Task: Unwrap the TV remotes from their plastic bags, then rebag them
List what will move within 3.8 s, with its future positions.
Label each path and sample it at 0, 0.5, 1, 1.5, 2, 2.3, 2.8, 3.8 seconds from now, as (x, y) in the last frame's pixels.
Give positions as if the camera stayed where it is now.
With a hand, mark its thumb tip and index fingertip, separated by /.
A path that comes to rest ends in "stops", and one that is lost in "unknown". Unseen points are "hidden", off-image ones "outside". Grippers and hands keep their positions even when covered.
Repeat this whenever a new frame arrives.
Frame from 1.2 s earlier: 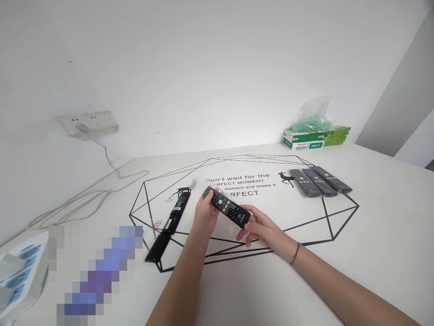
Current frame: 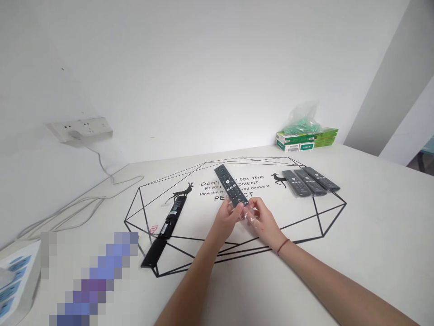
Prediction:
black TV remote: (231, 187) (224, 181) (233, 183) (241, 188) (243, 189) (240, 188) (242, 187) (344, 172)
clear plastic bag: (233, 190) (227, 186) (235, 188) (241, 189) (243, 190) (240, 190) (242, 187) (344, 172)
left hand: (245, 204)/(244, 198) (240, 203)/(232, 192) (245, 209)/(241, 194) (248, 214)/(247, 198) (242, 207)/(237, 216) (236, 198)/(245, 199) (245, 203)/(242, 198) (248, 206)/(250, 216)
right hand: (244, 208)/(249, 208) (246, 213)/(242, 204) (246, 209)/(246, 205) (250, 210)/(241, 197) (255, 207)/(243, 195) (255, 207)/(241, 199) (248, 204)/(242, 199) (346, 182)/(347, 180)

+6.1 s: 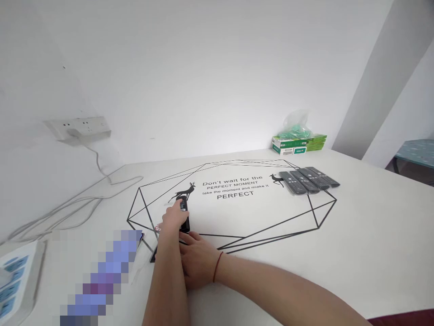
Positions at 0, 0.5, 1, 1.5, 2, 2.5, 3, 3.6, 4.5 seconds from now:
black TV remote: hidden (176, 194) (172, 195) (226, 198) (232, 202) (231, 199) (232, 196) (232, 198) (242, 197)
black battery cover: hidden hidden hidden (236, 216) (235, 216) (234, 212) (235, 209) (235, 210) (243, 211)

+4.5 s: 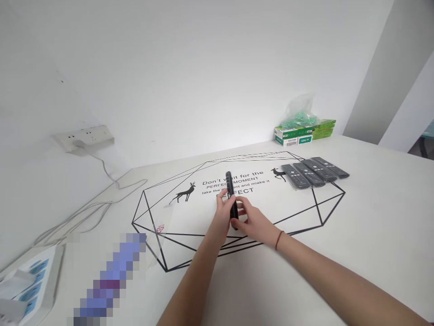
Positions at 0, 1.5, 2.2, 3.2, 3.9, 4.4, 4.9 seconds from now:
black TV remote: (232, 199) (235, 211) (224, 229) (225, 225) (228, 218) (230, 216) (226, 219)
clear plastic bag: (160, 229) (176, 196) (174, 204) (184, 191) (174, 194) (173, 193) (178, 192)
left hand: (233, 194)/(230, 191) (181, 193)/(165, 193) (167, 195)/(166, 198) (191, 191)/(183, 186) (181, 193)/(171, 191) (182, 192)/(173, 188) (186, 189)/(180, 185)
right hand: (234, 222)/(231, 202) (235, 218)/(238, 214) (233, 242)/(228, 233) (232, 238)/(228, 230) (233, 232)/(231, 224) (233, 229)/(231, 220) (232, 232)/(227, 224)

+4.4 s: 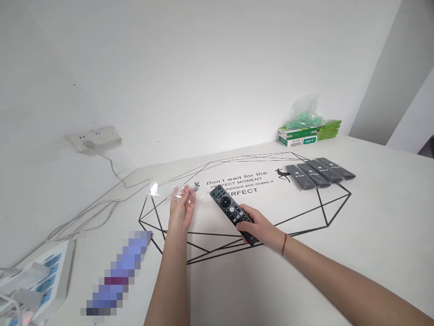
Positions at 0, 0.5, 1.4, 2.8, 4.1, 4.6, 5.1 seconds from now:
black TV remote: (235, 215) (231, 218) (224, 205) (228, 188) (226, 184) (236, 190) (240, 190)
clear plastic bag: (179, 192) (185, 191) (207, 188) (230, 192) (229, 189) (236, 191) (240, 191)
left hand: (188, 191)/(179, 187) (191, 188)/(185, 185) (210, 190)/(213, 187) (241, 204)/(243, 200) (242, 204)/(239, 200) (245, 207)/(246, 204) (245, 207)/(247, 208)
right hand: (238, 227)/(236, 219) (237, 231)/(231, 223) (235, 221)/(230, 205) (241, 210)/(241, 204) (243, 205)/(245, 206) (250, 208)/(239, 195) (254, 202)/(241, 196)

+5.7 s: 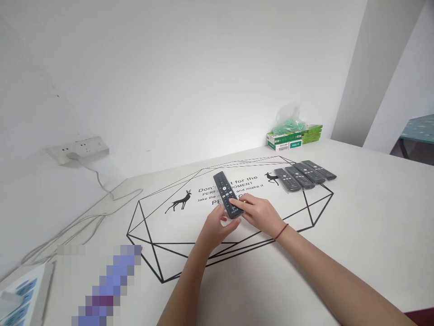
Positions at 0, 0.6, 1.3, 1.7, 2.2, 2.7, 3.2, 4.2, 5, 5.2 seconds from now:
black TV remote: (228, 195) (226, 196) (220, 194) (226, 196) (229, 199) (237, 192) (347, 156) (328, 164) (327, 170) (327, 170)
clear plastic bag: (228, 195) (226, 196) (220, 194) (226, 196) (229, 199) (237, 192) (347, 156) (328, 164) (327, 170) (327, 170)
left hand: (238, 218)/(236, 212) (227, 206)/(230, 216) (231, 207)/(229, 203) (235, 211)/(235, 205) (236, 214)/(229, 196) (231, 207)/(220, 193) (229, 210)/(227, 204) (228, 211)/(228, 210) (230, 214)/(234, 212) (231, 212)/(236, 210)
right hand: (244, 208)/(229, 203) (245, 207)/(229, 203) (234, 206)/(230, 207) (233, 210)/(230, 206) (232, 209)/(232, 208) (238, 199)/(235, 202) (353, 166)/(354, 159) (338, 171)/(338, 168) (264, 213)/(259, 215) (249, 220)/(246, 223)

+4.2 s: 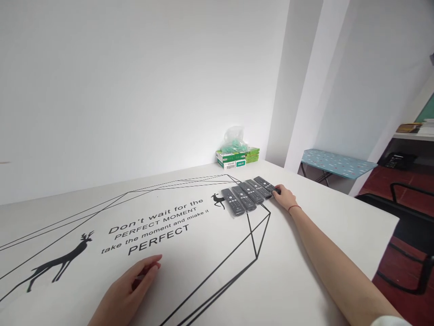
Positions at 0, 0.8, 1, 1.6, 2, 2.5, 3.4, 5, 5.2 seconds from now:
black TV remote: (267, 187) (268, 195) stops
clear plastic bag: (267, 187) (268, 195) stops
TV remote in plastic bag: (233, 201) (233, 201) (233, 201) (233, 201) (233, 201) (233, 201) (233, 201) (219, 211) (187, 229)
left hand: (155, 268)/(159, 262) (157, 274)/(165, 267) (161, 268)/(170, 262) (167, 272)/(177, 263) (167, 271)/(177, 263) (168, 272)/(177, 264) (168, 273)/(177, 266) (172, 271)/(180, 261) (166, 260)/(181, 255)
right hand: (275, 192)/(274, 189) (209, 257)/(202, 261) (187, 275)/(182, 281) (180, 268)/(182, 273) (180, 267)/(181, 273) (180, 269)/(181, 274) (220, 218)/(222, 209) (217, 220)/(223, 213) (192, 246)/(197, 230)

